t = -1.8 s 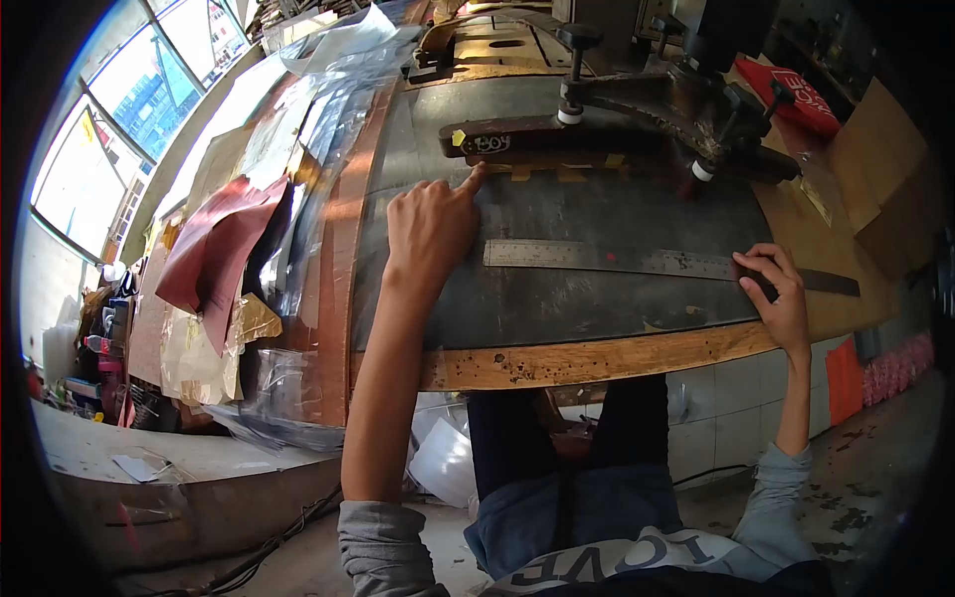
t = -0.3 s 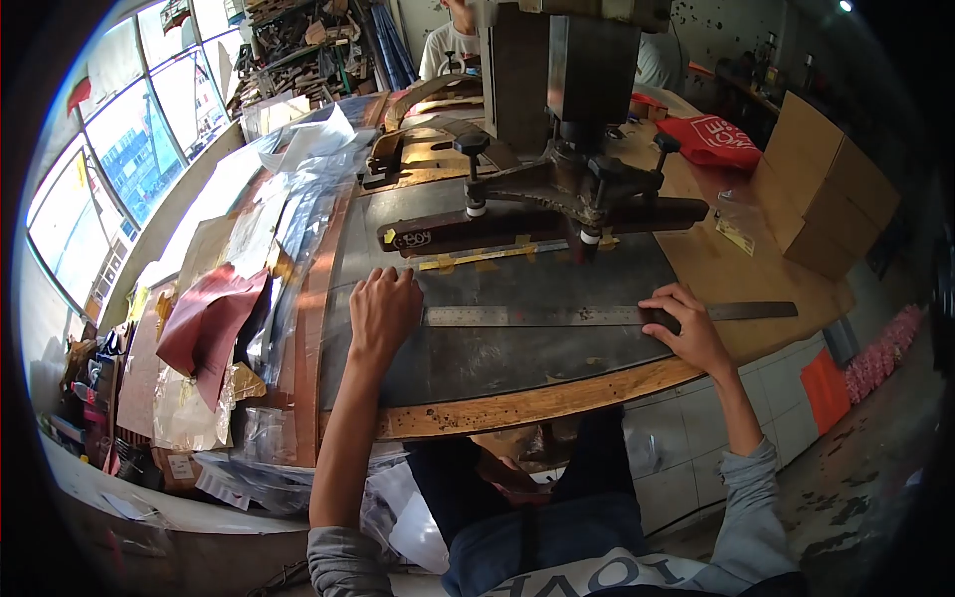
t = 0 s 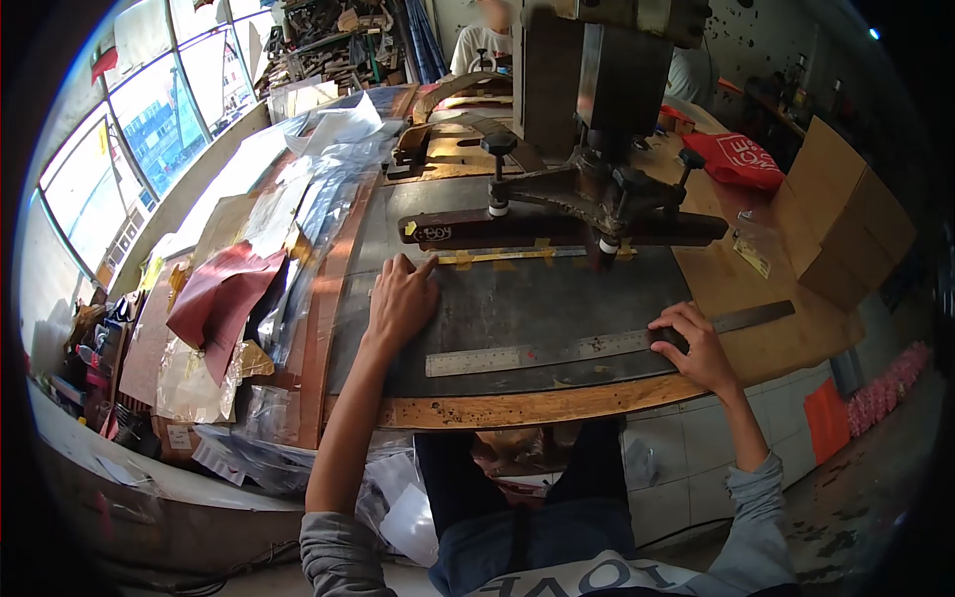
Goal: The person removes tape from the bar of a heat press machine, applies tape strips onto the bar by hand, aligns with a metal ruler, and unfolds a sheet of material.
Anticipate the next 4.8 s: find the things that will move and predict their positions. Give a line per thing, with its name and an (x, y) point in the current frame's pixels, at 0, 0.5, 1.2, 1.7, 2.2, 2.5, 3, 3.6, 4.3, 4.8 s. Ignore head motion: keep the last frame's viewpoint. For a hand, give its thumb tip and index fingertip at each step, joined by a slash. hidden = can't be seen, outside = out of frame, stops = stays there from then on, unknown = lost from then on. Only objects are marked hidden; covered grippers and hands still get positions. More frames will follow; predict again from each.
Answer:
yellow tape strip: (492, 255) (492, 255) (492, 255) (475, 257) (466, 254) (465, 251) (452, 250) (444, 253) (454, 252) (478, 254)
left hand: (429, 282)/(432, 259) (435, 280)/(434, 257) (442, 261)/(430, 264) (443, 256)/(428, 258) (442, 252)/(431, 255) (442, 252)/(433, 254) (434, 254)/(425, 256) (415, 260)/(408, 259) (437, 265)/(433, 262) (461, 260)/(451, 257)
right hand: (653, 350)/(657, 330) (550, 336)/(552, 330) (495, 385)/(502, 378) (489, 275)/(491, 276) (468, 268)/(467, 263) (466, 264)/(465, 264) (462, 257)/(463, 260) (465, 258)/(454, 259) (467, 258)/(463, 257) (473, 249)/(473, 249)

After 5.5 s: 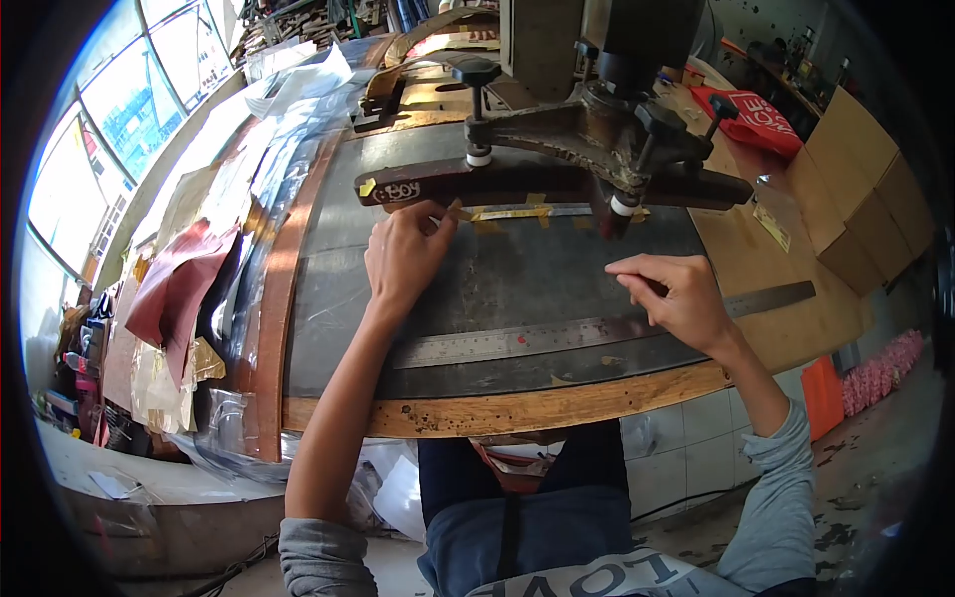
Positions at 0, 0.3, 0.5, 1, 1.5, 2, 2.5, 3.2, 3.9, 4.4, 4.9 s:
yellow tape strip: (500, 215) (506, 210) (500, 209) (506, 201) (511, 198) (515, 200) (498, 216) (344, 257) (355, 260) stops
thin silver strip with tape tabs: (573, 210) (573, 210) (573, 210) (573, 210) (573, 210) (573, 210) (573, 210) (613, 212) stops
left hand: (451, 217)/(441, 219) (458, 212)/(449, 216) (453, 207)/(443, 214) (459, 191)/(454, 203) (467, 187)/(461, 200) (482, 190)/(471, 198) (436, 214)/(439, 225) (292, 239)/(273, 253) (330, 235)/(303, 242) (608, 290)/(592, 281) (619, 286)/(614, 261)
right hand: (622, 280)/(615, 270) (660, 243)/(653, 235) (665, 227)/(661, 222) (664, 228)/(660, 222) (661, 225)/(658, 218) (642, 228)/(639, 220) (652, 217)/(650, 209) (653, 222)/(653, 209) (652, 221)/(652, 212) (648, 211)/(652, 211) (650, 206)/(651, 210)

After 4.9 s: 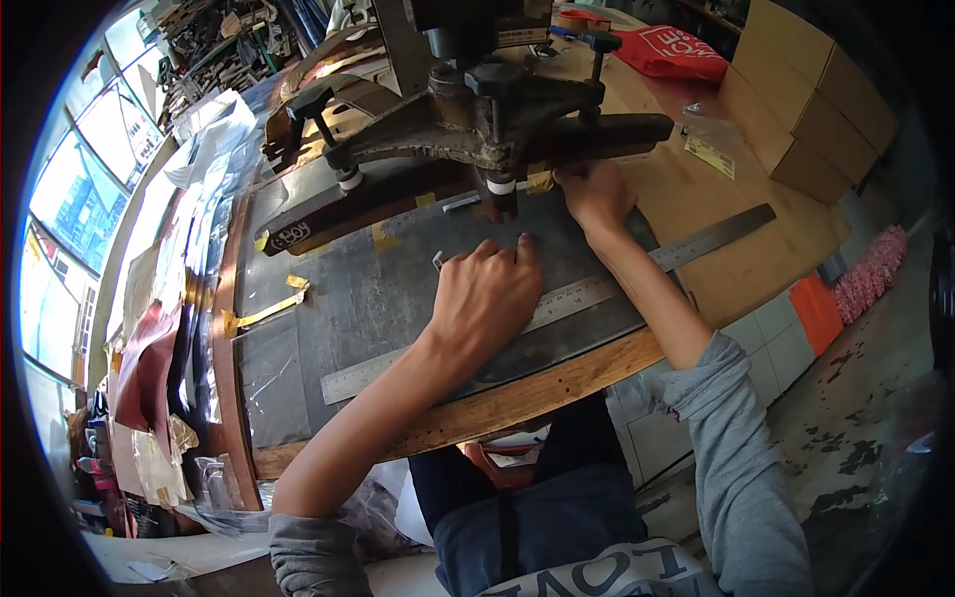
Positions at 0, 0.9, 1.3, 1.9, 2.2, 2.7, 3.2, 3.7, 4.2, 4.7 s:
thin silver strip with tape tabs: (522, 185) (529, 184) (523, 183) (518, 184) (516, 183) (512, 185) (511, 189) (518, 189) (519, 183) (465, 199)
left hand: (529, 268)/(519, 242) (530, 266)/(520, 240) (466, 239)/(448, 217) (458, 226)/(443, 210) (461, 218)/(446, 211) (455, 212)/(449, 211) (449, 212)/(434, 217) (487, 270)/(474, 238) (504, 263)/(487, 216) (509, 262)/(488, 212)

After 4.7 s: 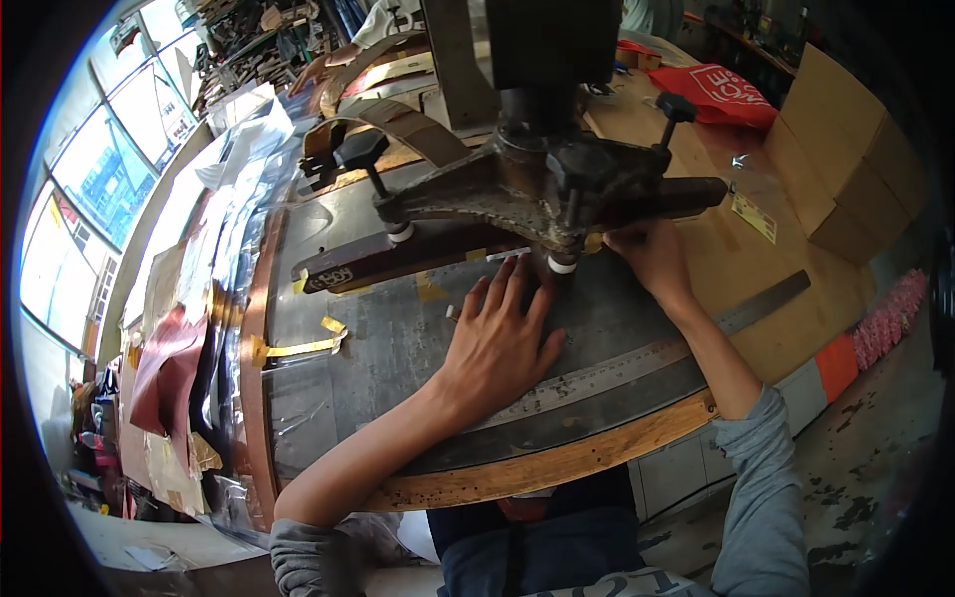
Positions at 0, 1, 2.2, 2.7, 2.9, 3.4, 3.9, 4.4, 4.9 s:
thin silver strip with tape tabs: (515, 254) (594, 237) (595, 238) (598, 236) stops
right hand: (608, 237)/(613, 234) (641, 230)/(648, 228) (643, 229)/(649, 230) (664, 234)/(668, 228) (654, 243)/(651, 231) (653, 249)/(643, 233) (645, 240)/(643, 234) (647, 239)/(647, 232) (646, 240)/(638, 227)

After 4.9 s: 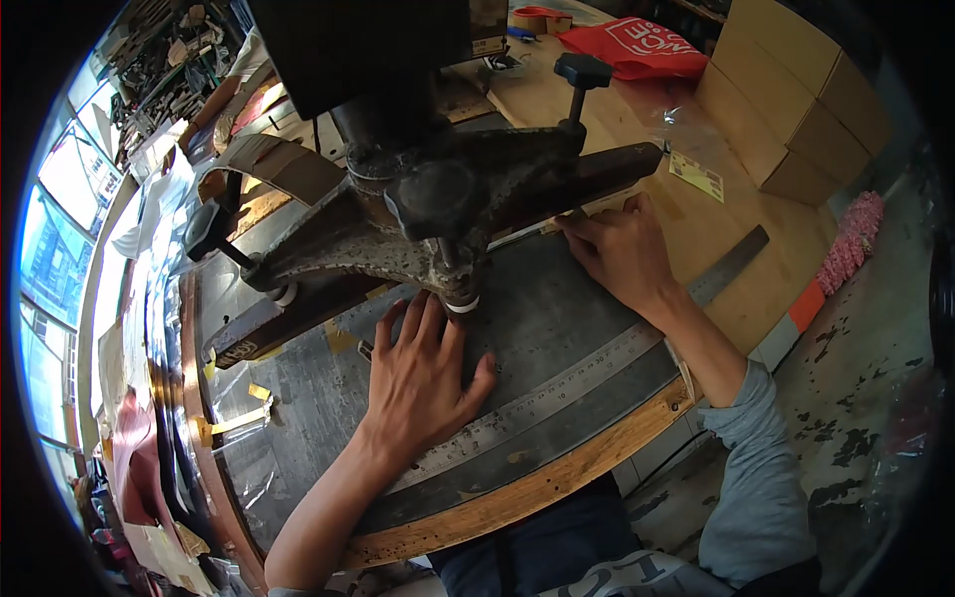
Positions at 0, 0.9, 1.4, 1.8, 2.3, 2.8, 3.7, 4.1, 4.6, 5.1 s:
left hand: (486, 358)/(459, 301) (486, 358)/(462, 301) (488, 360)/(463, 297) (488, 359)/(467, 296) (485, 358)/(467, 293) (488, 356)/(469, 292) (482, 354)/(468, 293) (481, 353)/(470, 290) stops
right hand: (572, 232)/(559, 218) (578, 244)/(554, 223) (577, 243)/(562, 226) (574, 239)/(561, 224) (577, 244)/(563, 225) (574, 239)/(558, 219) (577, 238)/(556, 213) (582, 244)/(562, 223) (579, 240)/(576, 238) (580, 250)/(571, 237)

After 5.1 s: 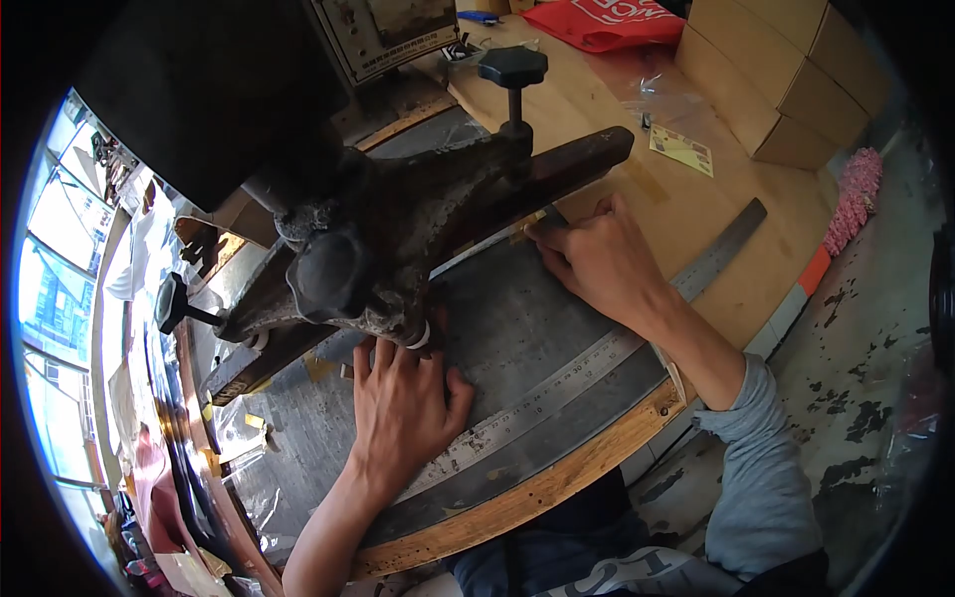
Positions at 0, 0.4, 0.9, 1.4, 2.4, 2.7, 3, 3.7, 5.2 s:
thin silver strip with tape tabs: (470, 254) (469, 253) (471, 253) (477, 250) (485, 243) (485, 246) (486, 243) (488, 245) (471, 253)
left hand: (451, 371)/(434, 307) (450, 372)/(433, 308) (445, 375)/(436, 303) (447, 374)/(436, 305) (456, 372)/(428, 329) stops
right hand: (552, 250)/(541, 236) (551, 251)/(562, 260) (555, 254)/(550, 251) (558, 254)/(542, 236) (549, 241)/(542, 235) (541, 263)/(525, 248) (540, 253)/(540, 250) (558, 232)/(553, 222) (557, 250)/(513, 219)

